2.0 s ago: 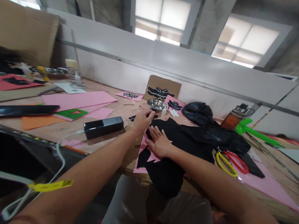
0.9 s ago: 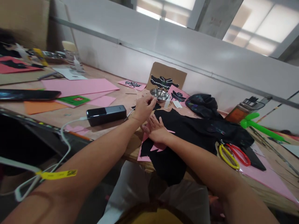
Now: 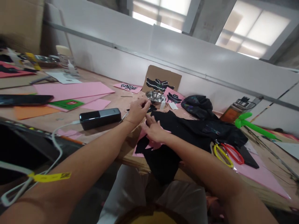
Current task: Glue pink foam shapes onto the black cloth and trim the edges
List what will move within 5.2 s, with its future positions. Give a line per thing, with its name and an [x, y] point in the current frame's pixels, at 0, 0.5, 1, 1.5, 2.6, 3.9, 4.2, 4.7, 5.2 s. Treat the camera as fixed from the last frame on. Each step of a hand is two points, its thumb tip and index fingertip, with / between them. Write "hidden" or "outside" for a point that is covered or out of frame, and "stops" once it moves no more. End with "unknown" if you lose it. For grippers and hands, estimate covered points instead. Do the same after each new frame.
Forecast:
spiky pink foam cutout: [154, 142] [155, 137] [154, 141] [153, 142] [158, 131] [152, 141] stops
large black cloth: [178, 137] [176, 144] [179, 139] [177, 137] stops
left hand: [150, 102]/[150, 107] [152, 103]/[150, 110] [153, 104]/[151, 110] [154, 105]/[152, 111] [151, 103]/[150, 109] [151, 105]/[151, 110] [151, 105]/[150, 111] [152, 105]/[151, 111] [154, 106]/[152, 112]
right hand: [141, 124]/[146, 115] [155, 128]/[159, 117] [148, 133]/[153, 120] [146, 129]/[152, 118] [136, 140]/[142, 124] [143, 125]/[147, 117] [143, 127]/[148, 117] [146, 132]/[150, 120] [149, 132]/[153, 121]

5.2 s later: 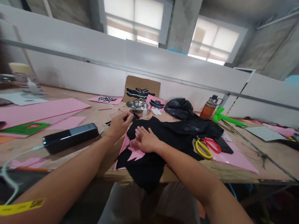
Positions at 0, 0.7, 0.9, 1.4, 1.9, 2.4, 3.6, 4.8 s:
large black cloth: [161, 142] [160, 145] [159, 144] [159, 145] [159, 144] [159, 145] [158, 154] [158, 155]
right hand: [131, 142]/[135, 130] [126, 144]/[132, 131] [125, 146]/[132, 132] [118, 153]/[124, 136] [121, 166]/[123, 139] [120, 168]/[121, 140] [137, 140]/[140, 130] [131, 147]/[133, 133]

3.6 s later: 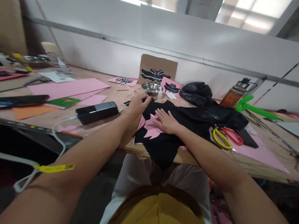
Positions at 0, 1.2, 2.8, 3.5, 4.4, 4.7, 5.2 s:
left hand: [150, 98]/[149, 104] [149, 98]/[148, 103] [151, 100]/[153, 100] [157, 104]/[159, 104] [160, 107]/[168, 105] [162, 111]/[168, 104] [160, 106]/[166, 102]
right hand: [152, 122]/[154, 112] [146, 127]/[148, 115] [153, 125]/[149, 108] [161, 108]/[160, 103] [168, 105]/[167, 106] [168, 105]/[167, 106] [168, 103]/[166, 103]

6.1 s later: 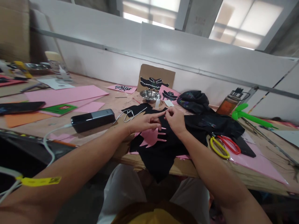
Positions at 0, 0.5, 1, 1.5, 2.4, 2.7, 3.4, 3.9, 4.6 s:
left hand: [161, 126]/[167, 111] [161, 127]/[167, 111] [161, 125]/[167, 110] [159, 116]/[165, 109] [154, 109]/[157, 104] stops
right hand: [166, 112]/[165, 113] [166, 112]/[165, 113] [166, 111]/[166, 112] [166, 109]/[166, 110] [166, 106]/[165, 110] [173, 124]/[174, 130] [197, 187]/[202, 184] [194, 182]/[193, 186] [197, 195]/[195, 191]

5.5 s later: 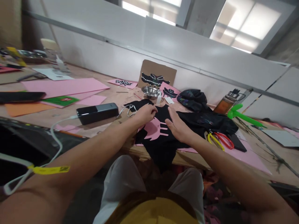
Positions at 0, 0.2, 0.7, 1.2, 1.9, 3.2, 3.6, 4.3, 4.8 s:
large black cloth: [171, 138] [171, 137] [172, 137] [171, 131] [172, 128] [173, 132] [171, 129] stops
left hand: [159, 109]/[157, 110] [151, 104]/[153, 103] [143, 100]/[145, 94] [142, 97]/[142, 92] [138, 96]/[139, 90] [140, 98]/[142, 93] [140, 97]/[141, 91] [138, 96]/[140, 91] [137, 96]/[139, 90]
right hand: [163, 120]/[166, 108] [151, 119]/[155, 107] [146, 118]/[150, 108] [138, 121]/[142, 110] [138, 120]/[142, 109] [144, 119]/[146, 109] [137, 120]/[141, 108] [140, 121]/[145, 107] [138, 127]/[143, 109]

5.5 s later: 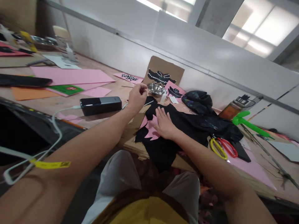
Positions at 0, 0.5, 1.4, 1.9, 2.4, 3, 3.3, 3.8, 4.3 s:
large black cloth: [177, 131] [176, 131] [174, 138] [177, 130] stops
right hand: [148, 122]/[155, 111] [137, 124]/[145, 111] [155, 117]/[159, 109] [148, 119]/[153, 110] [130, 122]/[140, 111] [129, 126]/[135, 115] [131, 119]/[140, 108] [147, 117]/[153, 110] [130, 129]/[138, 115]

